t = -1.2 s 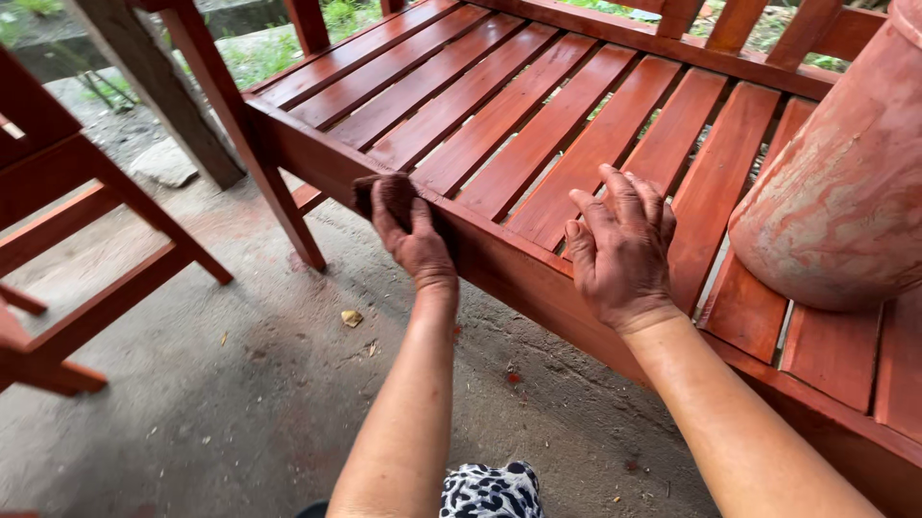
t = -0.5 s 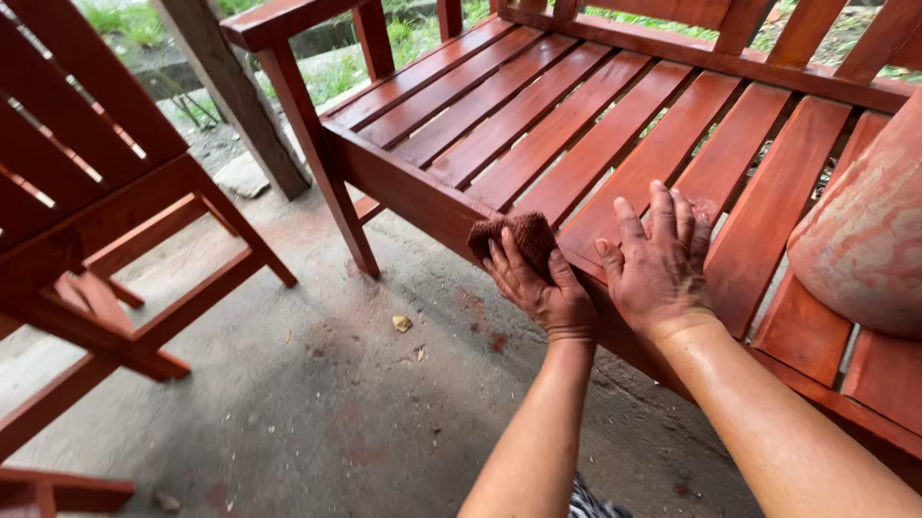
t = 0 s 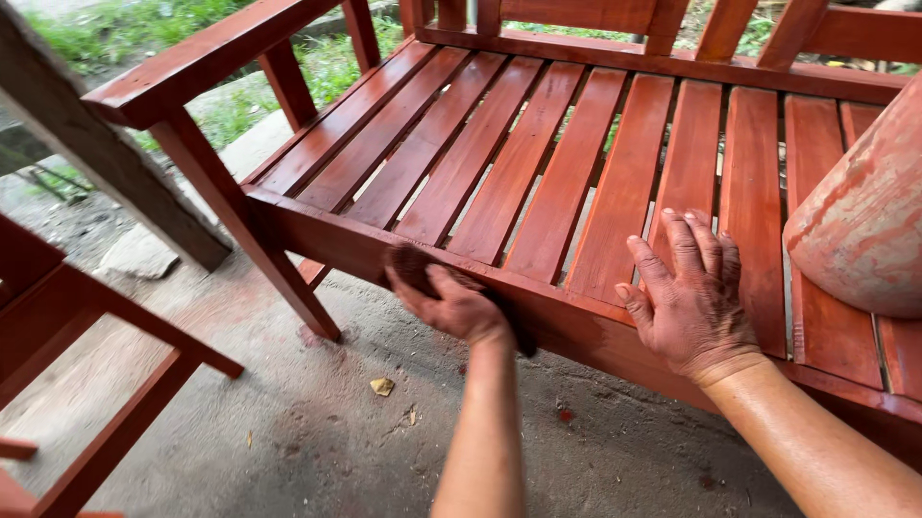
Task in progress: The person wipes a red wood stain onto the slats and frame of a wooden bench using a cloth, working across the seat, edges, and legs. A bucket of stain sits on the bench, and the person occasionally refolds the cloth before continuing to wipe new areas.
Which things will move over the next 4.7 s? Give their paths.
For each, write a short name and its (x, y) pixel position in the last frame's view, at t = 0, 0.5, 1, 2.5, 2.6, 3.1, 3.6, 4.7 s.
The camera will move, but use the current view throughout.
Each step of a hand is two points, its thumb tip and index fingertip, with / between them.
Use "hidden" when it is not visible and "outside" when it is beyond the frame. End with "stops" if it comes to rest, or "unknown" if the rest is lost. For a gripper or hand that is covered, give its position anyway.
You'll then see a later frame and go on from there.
dark red-brown stained cloth: (418, 269) (303, 235) (272, 226) (288, 250) (338, 285) (274, 231) (330, 302) (376, 331)
left hand: (431, 267)/(390, 261) (306, 225)/(270, 227) (274, 219)/(240, 213) (274, 238)/(252, 235) (298, 254)/(299, 251) (286, 233)/(257, 224) (312, 283)/(295, 288) (336, 314)/(345, 297)
right hand: (623, 288)/(636, 241) (540, 275)/(558, 231) (523, 276)/(548, 235) (522, 275)/(549, 240) (522, 275)/(547, 241) (522, 276)/(547, 243) (528, 275)/(553, 244) (535, 276)/(558, 251)

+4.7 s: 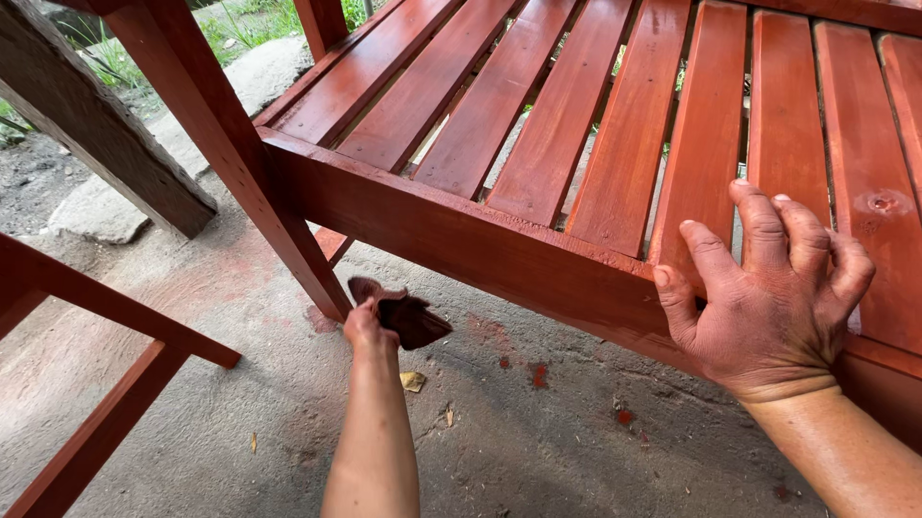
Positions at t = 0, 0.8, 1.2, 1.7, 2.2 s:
dark red-brown stained cloth: (403, 315) (382, 270) (379, 268) (372, 288) (308, 210)
left hand: (356, 295)/(366, 274) (349, 241)/(347, 226) (352, 250)/(354, 232) (339, 289)/(319, 276) (312, 191)/(265, 185)

